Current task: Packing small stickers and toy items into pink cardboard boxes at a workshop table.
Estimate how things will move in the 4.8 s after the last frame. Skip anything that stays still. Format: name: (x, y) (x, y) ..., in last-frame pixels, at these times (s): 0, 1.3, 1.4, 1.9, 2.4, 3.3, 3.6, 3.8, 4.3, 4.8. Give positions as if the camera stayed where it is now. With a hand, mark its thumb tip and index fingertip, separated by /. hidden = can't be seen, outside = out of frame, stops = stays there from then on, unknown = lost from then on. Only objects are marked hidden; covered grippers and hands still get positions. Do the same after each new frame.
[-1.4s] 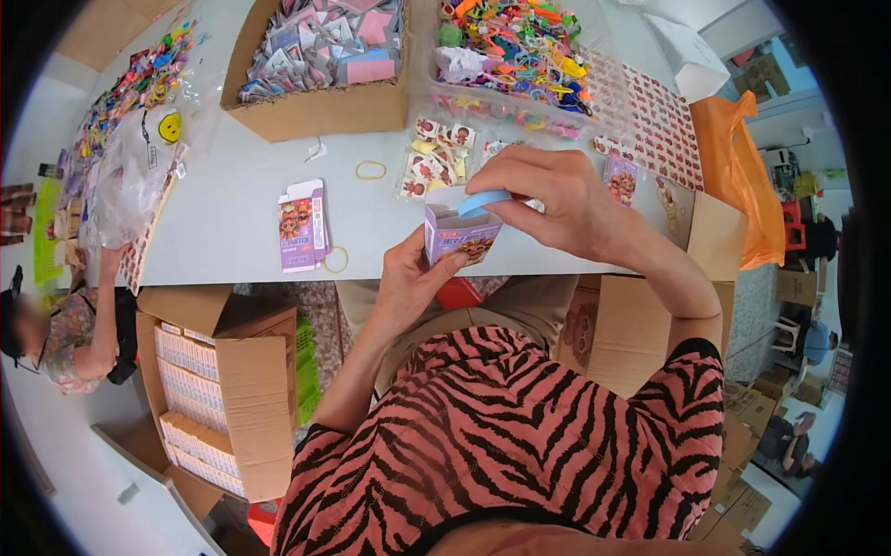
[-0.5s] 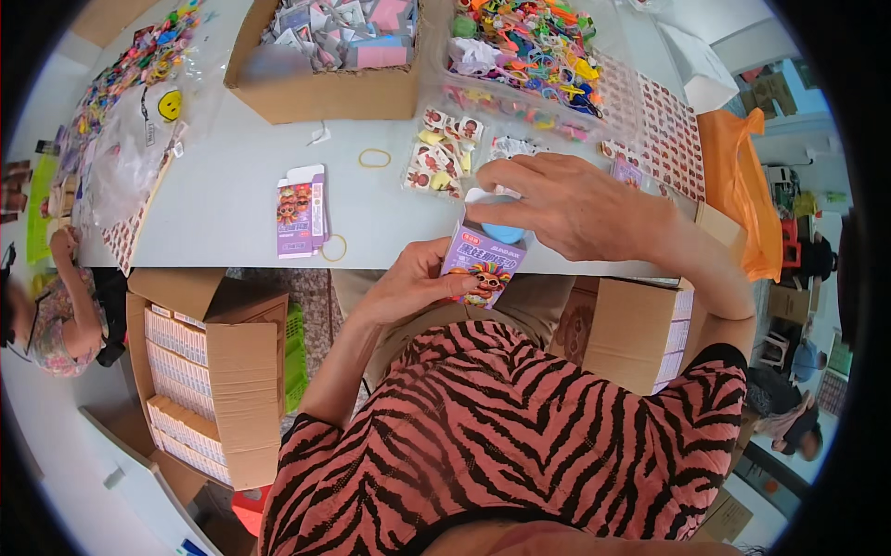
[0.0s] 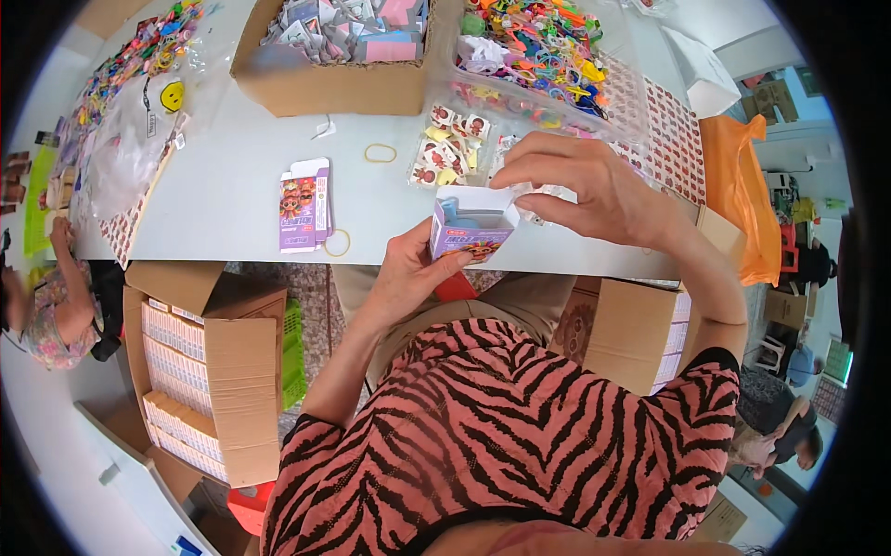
purple printed toy box: (472, 231) (441, 239) (445, 236) (446, 242) (443, 242) (404, 219) (423, 233) (423, 238) (431, 236) (452, 234)
blue round toy: (461, 220) (468, 229) (469, 230) (470, 233) (471, 236) hidden hidden hidden hidden hidden
small white label: hidden hidden hidden hidden hidden hidden hidden hidden (512, 174) (477, 223)
left hand: (466, 257)/(469, 227) (455, 249)/(447, 220) (452, 250)/(446, 219) (455, 257)/(454, 221) (452, 255)/(445, 220) (414, 240)/(403, 215) (428, 254)/(417, 221) (429, 262)/(417, 229) (431, 259)/(425, 227) (455, 256)/(454, 225)
right hand: (530, 204)/(502, 185) (486, 235)/(464, 220) (506, 236)/(477, 213) (494, 262)/(472, 238) (504, 240)/(498, 229) (560, 166)/(548, 149) (526, 186)/(522, 167) (503, 191)/(499, 171) (514, 176)/(514, 169) (493, 228)/(489, 216)

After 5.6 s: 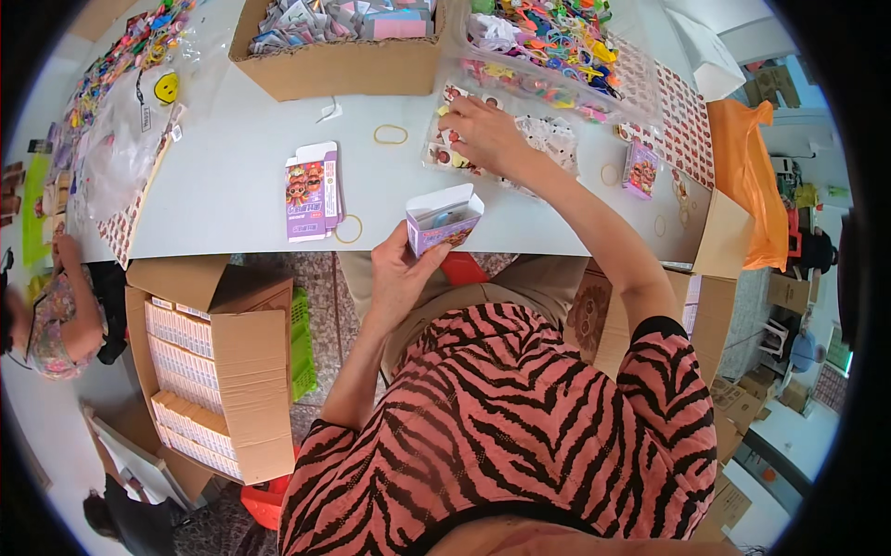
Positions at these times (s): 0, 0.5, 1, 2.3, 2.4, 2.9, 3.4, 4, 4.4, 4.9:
purple printed toy box: (444, 222) (445, 217) (456, 220) (490, 272) (489, 284) (485, 301) stops
small cartoon sticker: (448, 122) (480, 171) hidden hidden hidden hidden hidden hidden hidden hidden
left hand: (443, 245)/(436, 216) (443, 236)/(437, 210) (461, 236)/(455, 206) (472, 274)/(469, 238) (472, 287)/(473, 254) (464, 300)/(469, 272) (470, 300)/(475, 281) (479, 283)/(480, 273) (481, 285)/(482, 278) (472, 313)/(479, 296)
right hand: (454, 140)/(444, 127) (504, 169)/(501, 160) (489, 206)/(484, 177) (515, 265)/(507, 243) (511, 279)/(508, 259) (502, 298)/(488, 261) (505, 304)/(494, 283) (511, 287)/(500, 279) (511, 289)/(498, 279) (509, 311)/(498, 290)

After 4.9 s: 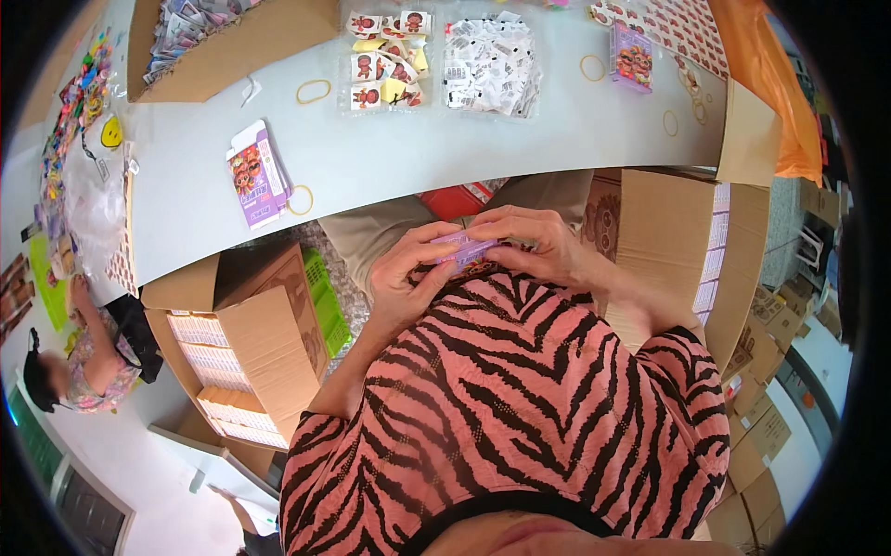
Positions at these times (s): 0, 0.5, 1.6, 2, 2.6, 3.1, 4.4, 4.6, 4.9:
purple printed toy box: (465, 252) (469, 215) (663, 70) (664, 66) (668, 73) (680, 71) (643, 49) stops
purple printed toy box: (255, 175) (255, 175) (253, 170) (255, 165) (249, 167) (242, 168) (330, 139) (389, 137) (426, 174)
left hand: (449, 263)/(451, 244) (452, 230)/(429, 179) (280, 178)/(225, 179) (283, 173)/(222, 173) (273, 171)/(217, 171) (264, 169)/(215, 172) (358, 155)/(277, 123) (416, 157)/(331, 108) (439, 215)/(408, 121)
right hand: (492, 253)/(471, 234) (496, 216)/(490, 161) (684, 67)/(679, 54) (673, 47)/(685, 29) (664, 71)/(685, 58) (663, 72)/(687, 65) (514, 75)/(514, 24) (422, 98)/(412, 70) (428, 121)/(418, 114)

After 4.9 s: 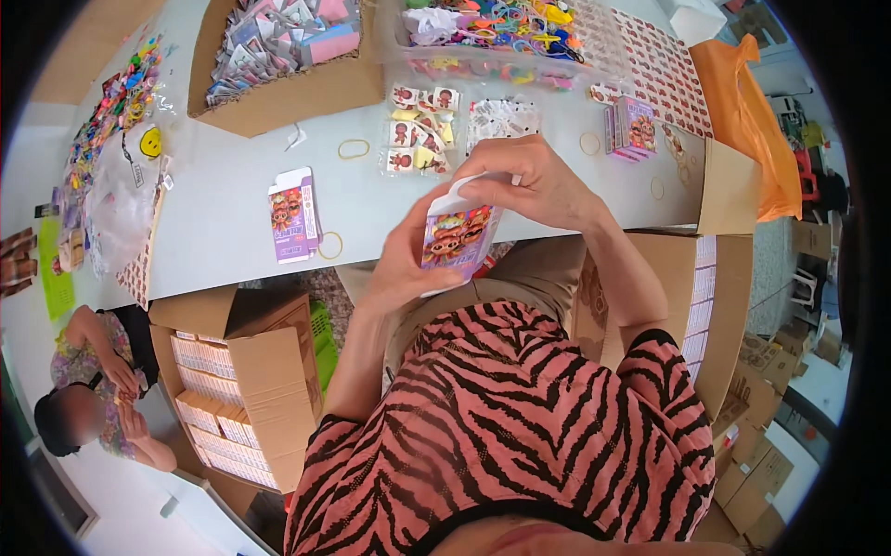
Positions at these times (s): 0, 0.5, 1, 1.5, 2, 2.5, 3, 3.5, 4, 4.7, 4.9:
purple printed toy box: (458, 234) (446, 231) (442, 237) (454, 239) (466, 291) (474, 282) (472, 282) (473, 281) (478, 282) stops
left hand: (469, 268)/(445, 187) (473, 252)/(458, 208) (465, 253)/(454, 212) (452, 252)/(421, 204) (458, 294)/(446, 267) (481, 284)/(435, 231) (486, 297)/(487, 269) (489, 294)/(485, 263) (490, 296)/(488, 260) (494, 297)/(491, 267) (491, 296)/(492, 272)
right hand: (467, 188)/(459, 182) (476, 222)/(460, 186) (470, 227)/(460, 206) (477, 222)/(477, 210) (483, 272)/(480, 262) (496, 264)/(491, 256) (498, 272)/(493, 262) (486, 273)/(458, 243) (497, 239)/(472, 244) (485, 256)/(469, 247) (487, 261)/(470, 251)

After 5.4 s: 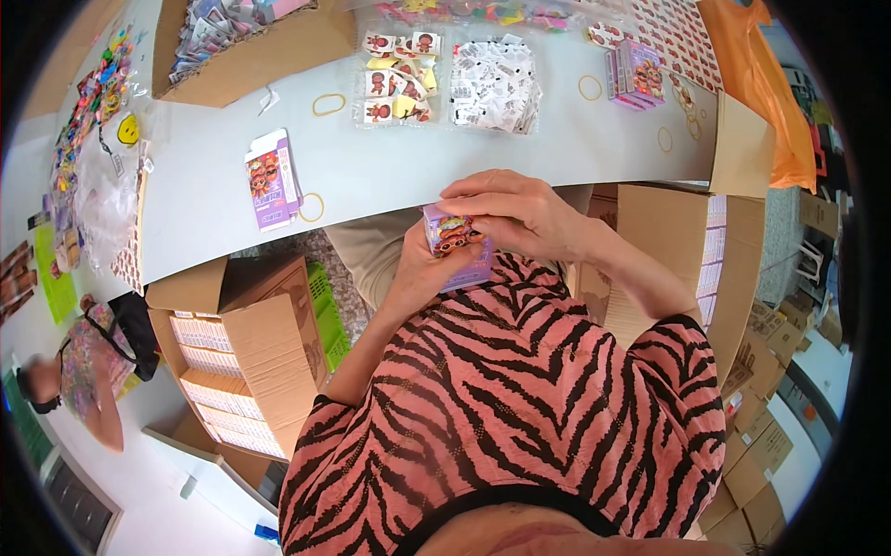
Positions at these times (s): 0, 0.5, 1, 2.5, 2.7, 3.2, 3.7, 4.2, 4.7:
purple printed toy box: (458, 243) (455, 227) (466, 231) (348, 169) (336, 175) (351, 163) (367, 149) (396, 158) (400, 155)
pink and blue card packet: (294, 2) (294, 2) (294, 2) (294, 2) (294, 2) outside (209, 130) (362, 142) (392, 125)
left hand: (474, 247)/(473, 224) (471, 234)/(471, 205) (444, 212)/(439, 183) (377, 183)/(372, 165) (361, 189)/(355, 170) unknown
right hand: (479, 221)/(447, 203) (477, 202)/(452, 174) (480, 194)/(462, 181) outside outside outside (286, 51)/(260, 52) (404, 123)/(372, 119) (413, 75)/(362, 41)

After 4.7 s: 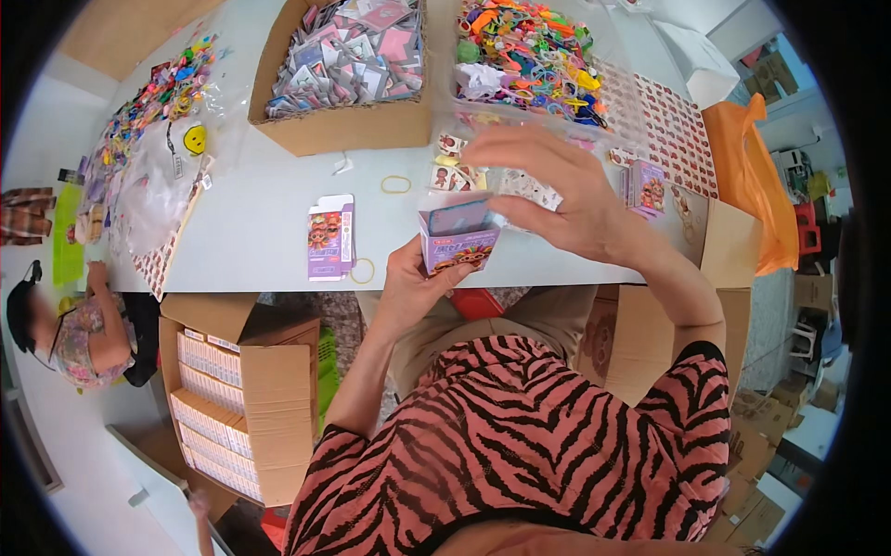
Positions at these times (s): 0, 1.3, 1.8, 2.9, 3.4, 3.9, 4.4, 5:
purple printed toy box: (458, 243) (437, 222) (434, 229) (438, 233) (449, 234) (487, 243) (494, 246) (475, 243)
green round toy: (466, 51) (466, 51) (466, 51) (465, 52) (508, 85) (554, 204) (515, 224) hidden
left hand: (464, 265)/(461, 235) (443, 242)/(437, 218) (438, 249)/(432, 230) (440, 253)/(435, 234) (449, 256)/(444, 233) (491, 261)/(486, 234) (503, 267)/(498, 245) (481, 266)/(474, 242)
right hand: (499, 189)/(479, 158) (518, 178)/(501, 152) (513, 56)/(511, 44) (470, 66)/(471, 52) (540, 97)/(529, 95) (542, 186)/(542, 173) (525, 241)/(518, 227) (532, 161)/(516, 143)

